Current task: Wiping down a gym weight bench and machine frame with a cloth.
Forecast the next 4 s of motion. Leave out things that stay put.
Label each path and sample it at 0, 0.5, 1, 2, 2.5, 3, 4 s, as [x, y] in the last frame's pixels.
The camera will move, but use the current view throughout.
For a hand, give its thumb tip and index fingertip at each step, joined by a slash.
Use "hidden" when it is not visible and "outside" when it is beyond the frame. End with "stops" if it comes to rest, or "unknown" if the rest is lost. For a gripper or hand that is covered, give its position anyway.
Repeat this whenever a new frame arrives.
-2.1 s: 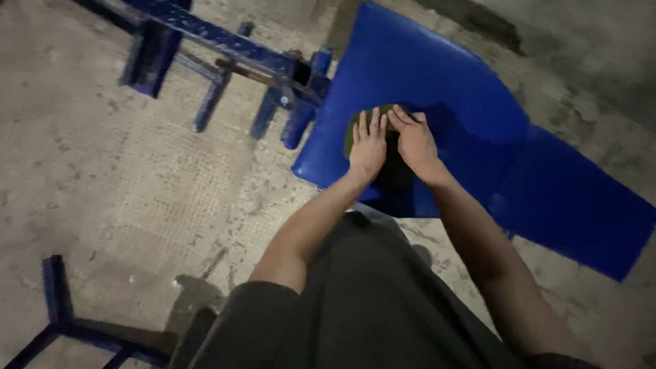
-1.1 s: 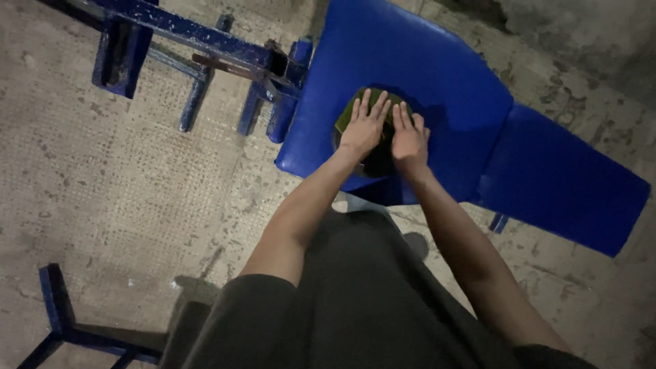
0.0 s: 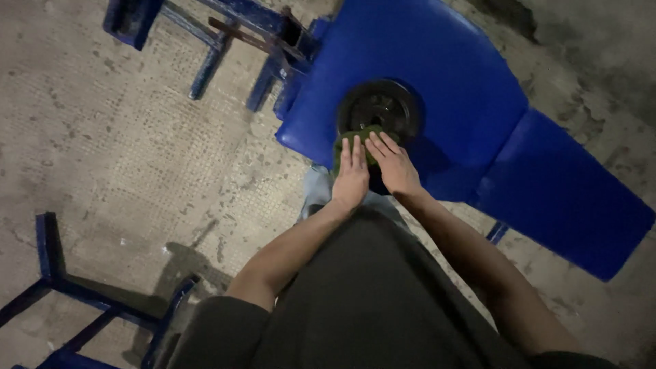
green cloth: [363, 147] [388, 144] [393, 121] [353, 139] [353, 111] [354, 113] [370, 103]
left hand: [360, 171]/[360, 145] [386, 165]/[394, 140] [395, 135]/[402, 111] [351, 163]/[352, 137] [350, 131]/[356, 102] [361, 127]/[367, 97] [371, 127]/[376, 100]
right hand: [383, 162]/[368, 139] [412, 171]/[407, 139] [419, 141]/[413, 107] [377, 161]/[363, 135] [375, 130]/[367, 100] [390, 113]/[374, 94] [395, 116]/[382, 94]

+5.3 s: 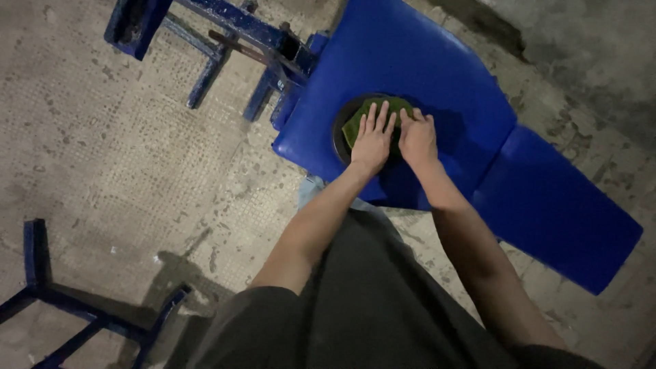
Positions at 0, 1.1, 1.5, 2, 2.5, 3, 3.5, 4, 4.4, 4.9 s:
green cloth: [378, 121] [353, 158] [442, 134] [438, 132] [454, 143] [454, 143] [454, 143] [454, 143] hidden hidden
black weight plate: [373, 133] [373, 133] [373, 133] [373, 133] [377, 131] [379, 134] [381, 133] [360, 145] [293, 174] [155, 241]
left hand: [386, 136]/[393, 112] [359, 176]/[368, 157] [434, 152]/[451, 132] [437, 149]/[446, 129] [366, 138]/[363, 115] [359, 143]/[349, 117] [356, 129]/[339, 113] [335, 140]/[310, 130] [268, 168]/[260, 178] [143, 268]/[161, 271]
right hand: [405, 126]/[403, 111] [373, 176]/[374, 167] [463, 154]/[466, 139] [446, 160]/[455, 138] [400, 146]/[403, 123] [395, 141]/[412, 119] [389, 145]/[419, 130] [363, 126]/[376, 127] [285, 170]/[290, 159] [124, 236]/[114, 233]

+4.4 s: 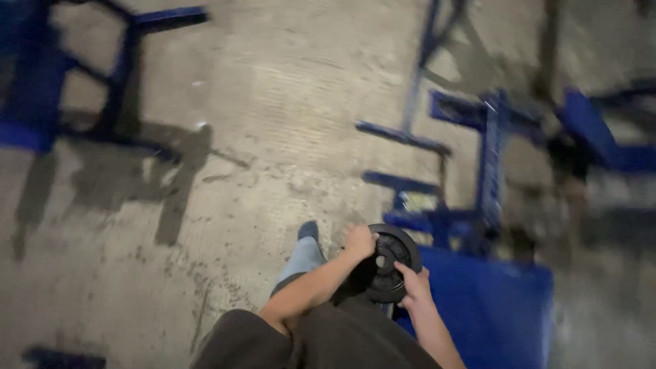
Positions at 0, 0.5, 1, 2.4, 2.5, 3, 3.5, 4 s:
black weight plate: [383, 262] [273, 157] [224, 70] outside outside outside outside outside
left hand: [380, 238]/[365, 231] [255, 156]/[250, 168] [203, 83]/[189, 103] outside outside outside outside outside
right hand: [397, 262]/[401, 258] [292, 140]/[289, 129] [239, 67]/[238, 71] outside outside outside outside outside

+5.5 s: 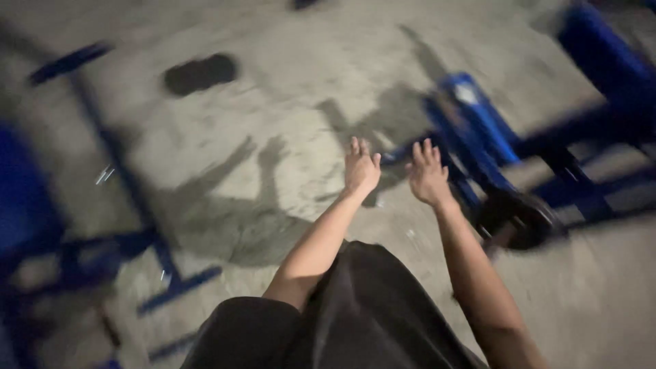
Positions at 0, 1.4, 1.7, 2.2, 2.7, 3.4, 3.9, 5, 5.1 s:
left hand: [378, 155]/[361, 141] [42, 146]/[12, 152] outside outside outside outside outside outside outside
right hand: [409, 168]/[417, 145] [46, 142]/[30, 137] [6, 140]/outside outside outside outside outside outside outside

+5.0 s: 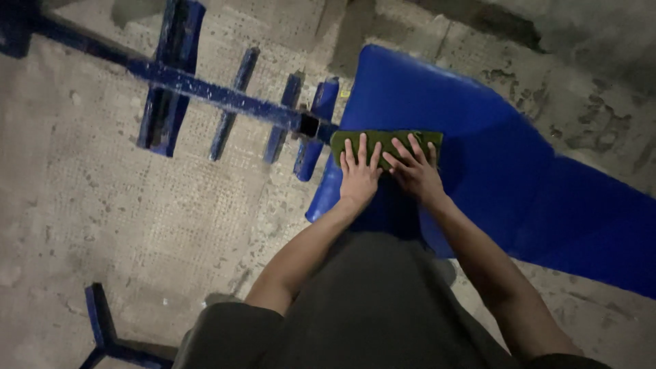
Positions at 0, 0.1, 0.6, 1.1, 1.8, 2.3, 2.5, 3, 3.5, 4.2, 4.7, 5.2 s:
green cloth: [385, 148] [384, 137] [387, 85] [379, 85] [389, 94] [407, 106] [414, 102] [418, 111] [440, 93] [453, 113] [477, 112] [492, 117]
left hand: [380, 170]/[378, 142] [379, 158]/[376, 130] [377, 101]/[376, 74] [371, 109]/[372, 81] [382, 114]/[388, 90] [395, 126]/[405, 105] [400, 123]/[411, 102] [405, 131]/[417, 111] [429, 115]/[440, 91] [439, 134]/[447, 111] [462, 130]/[472, 107] [477, 133]/[486, 109]
right hand: [391, 169]/[384, 153] [391, 158]/[382, 141] [385, 106]/[383, 79] [380, 111]/[379, 85] [398, 119]/[402, 90] [406, 132]/[423, 105] [412, 127]/[428, 101] [421, 135]/[435, 107] [440, 116]/[455, 87] [457, 136]/[470, 108] [479, 132]/[496, 105] [493, 140]/[513, 116]

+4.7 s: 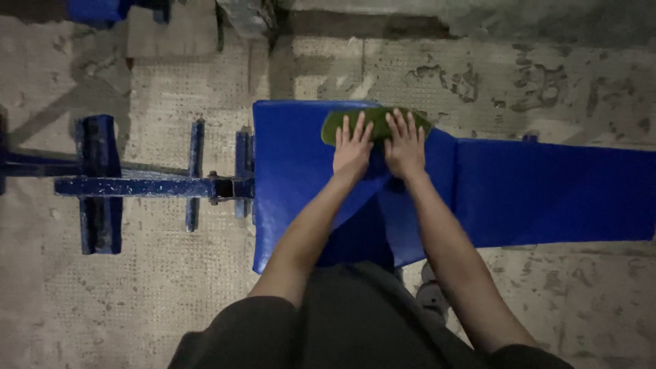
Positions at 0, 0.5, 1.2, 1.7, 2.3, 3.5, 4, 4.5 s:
green cloth: [375, 125] [393, 124] [411, 151] [416, 136] [400, 142] [295, 171] [290, 142] [291, 145]
left hand: [372, 144]/[371, 122] [388, 141]/[388, 118] [406, 170]/[407, 148] [410, 152]/[414, 133] [390, 162]/[391, 142] [290, 192]/[286, 171] [285, 163]/[281, 141] [287, 164]/[285, 142]
right hand: [385, 142]/[389, 114] [401, 144]/[409, 118] [422, 171]/[432, 145] [428, 154]/[436, 130] [413, 165]/[416, 139] [306, 190]/[299, 166] [301, 166]/[295, 139] [296, 165]/[293, 138]

